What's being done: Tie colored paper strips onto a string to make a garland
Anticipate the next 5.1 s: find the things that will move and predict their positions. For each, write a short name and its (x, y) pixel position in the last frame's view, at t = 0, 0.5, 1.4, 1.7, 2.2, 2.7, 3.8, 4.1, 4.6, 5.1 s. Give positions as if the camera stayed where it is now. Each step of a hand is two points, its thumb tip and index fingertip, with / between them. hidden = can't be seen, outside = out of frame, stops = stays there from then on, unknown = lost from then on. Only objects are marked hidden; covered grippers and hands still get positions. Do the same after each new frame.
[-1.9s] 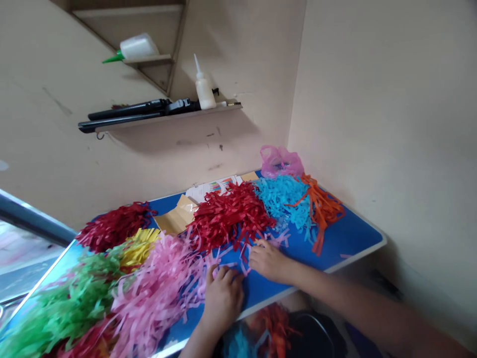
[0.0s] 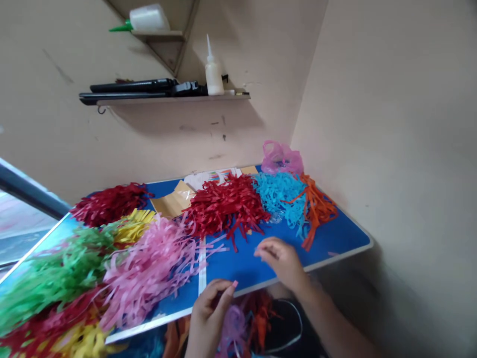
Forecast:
pink fringed paper sheet: (233, 324) (238, 323) (237, 320) (242, 325) (237, 330) (235, 330) (233, 329) (190, 331) (212, 337) (215, 336)
white string: (249, 351) (249, 351) (249, 351) (249, 351) (249, 351) (249, 351) (249, 351) (245, 338) (257, 325) (282, 307)
left hand: (234, 289)/(234, 292) (238, 296)/(241, 299) (244, 273)/(248, 279) (247, 287)/(249, 289) (246, 310)/(242, 310) (237, 316)/(240, 313) (240, 315)/(239, 320) (157, 316)/(156, 310) (245, 323)/(244, 334) (236, 316)/(234, 326)
right hand: (261, 249)/(259, 250) (242, 289)/(245, 290) (248, 269)/(249, 270) (250, 285)/(252, 286) (245, 308)/(246, 306) (245, 305)/(245, 310) (247, 311)/(242, 319) (255, 339)/(257, 352) (286, 293)/(280, 302) (348, 253)/(342, 258)

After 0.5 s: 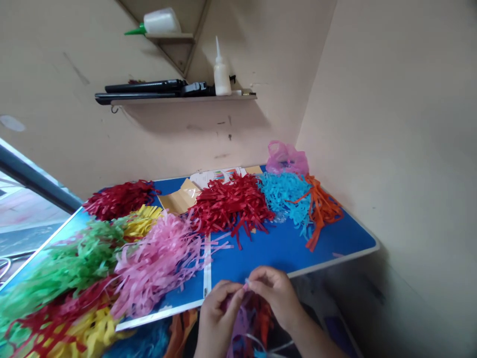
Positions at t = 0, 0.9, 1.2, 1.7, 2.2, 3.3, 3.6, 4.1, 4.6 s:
pink fringed paper sheet: (243, 316) (241, 314) (246, 318) (242, 323) (240, 323) (238, 323) (196, 322) (217, 329) (219, 328)
white string: (255, 340) (255, 340) (255, 340) (255, 340) (255, 340) (255, 340) (249, 330) (263, 317) (288, 300)
left hand: (244, 290)/(246, 293) (249, 269)/(253, 275) (252, 282)/(254, 285) (251, 304)/(247, 304) (242, 309)/(245, 306) (245, 309)/(244, 313) (167, 305)/(165, 299) (250, 317)/(248, 328) (241, 309)/(238, 320)
right hand: (248, 283)/(250, 284) (253, 265)/(254, 267) (255, 281)/(256, 282) (250, 302)/(251, 300) (250, 299)/(250, 304) (252, 305)/(247, 313) (259, 333)/(260, 346) (291, 289)/(285, 298) (355, 252)/(348, 256)

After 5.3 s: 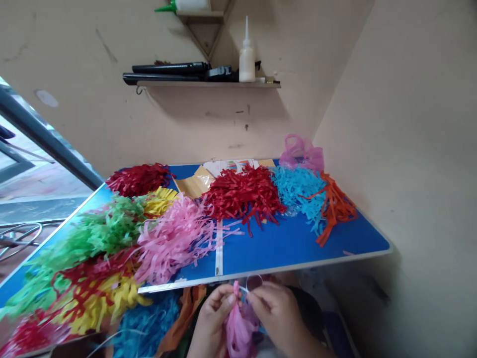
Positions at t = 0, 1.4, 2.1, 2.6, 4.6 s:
pink fringed paper sheet: (239, 324) (226, 324) hidden hidden hidden
small bunch of red paper strips: (93, 274) (93, 274) (84, 270) (134, 253) (97, 215)
left hand: (237, 295)/(235, 291) (102, 246)/(110, 238) (67, 265)/(71, 256) (107, 255)/(120, 253) unknown

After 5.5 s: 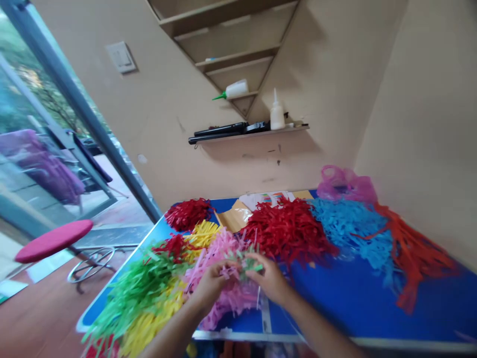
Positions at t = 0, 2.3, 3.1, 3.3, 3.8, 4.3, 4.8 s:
small bunch of green paper strips: (246, 264) hidden (147, 267) (147, 267) (147, 267) (147, 267) hidden
yellow fringed paper sheet: (153, 320) (153, 320) (159, 338) (161, 334) (161, 317) (159, 323) (149, 290)
right hand: (251, 268)/(249, 257) (206, 321)/(204, 306) (225, 317)/(217, 305) (204, 329)/(199, 304) (211, 305)/(213, 296) (186, 331)/(184, 310) (174, 331)/(180, 316)

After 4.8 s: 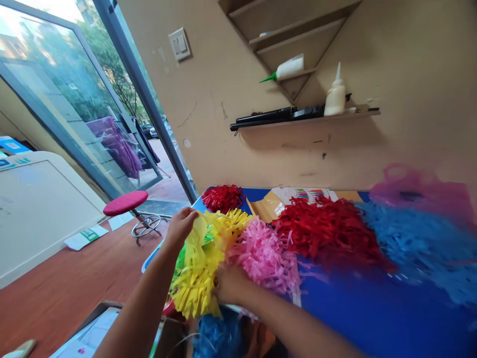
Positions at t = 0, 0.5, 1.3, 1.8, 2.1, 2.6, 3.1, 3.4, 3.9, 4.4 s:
white string: hidden (380, 323) outside stops
yellow fringed paper sheet: (200, 254) (296, 258) (378, 303) (356, 307) (361, 313) (356, 307) (354, 313) (348, 308) (339, 298) (338, 298)
left hand: (196, 212)/(198, 215) (292, 296)/(302, 287) (358, 322)/(371, 323) (310, 306)/(323, 295) (354, 339)/(368, 334) (311, 300)/(320, 290) (331, 312)/(334, 321) (324, 303)/(326, 308) (318, 293)/(317, 301) (318, 293)/(316, 298)
right hand: (213, 292)/(217, 281) (352, 277)/(313, 254) outside/(443, 311) (387, 336)/(371, 331) (382, 344)/(374, 341) (388, 331)/(384, 338) (381, 322)/(377, 328) (362, 304)/(361, 309) (351, 289)/(352, 295) (349, 288)/(350, 291)

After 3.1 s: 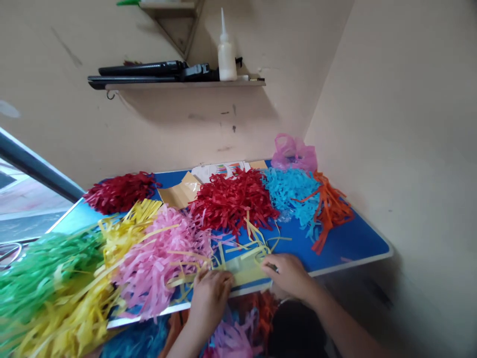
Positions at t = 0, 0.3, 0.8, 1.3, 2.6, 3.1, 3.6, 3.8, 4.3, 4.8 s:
yellow fringed paper sheet: (246, 268) (242, 267) (238, 261) (238, 261) (239, 258) (244, 255) (227, 255) (240, 253) stops
left hand: (230, 277)/(233, 282) (226, 271)/(228, 274) (222, 265)/(222, 272) (223, 265)/(222, 270) (225, 260)/(223, 270) (224, 260)/(232, 261) (203, 258)/(201, 261) (228, 261)/(235, 257) (227, 267)/(230, 268) (227, 258)/(228, 258)
right hand: (263, 265)/(261, 270) (253, 257)/(253, 261) (249, 248)/(250, 252) (248, 247)/(250, 249) (253, 249)/(255, 252) (257, 240)/(254, 231) (249, 255)/(251, 258) (247, 254)/(250, 257) (257, 253)/(259, 256) (256, 245)/(256, 245)

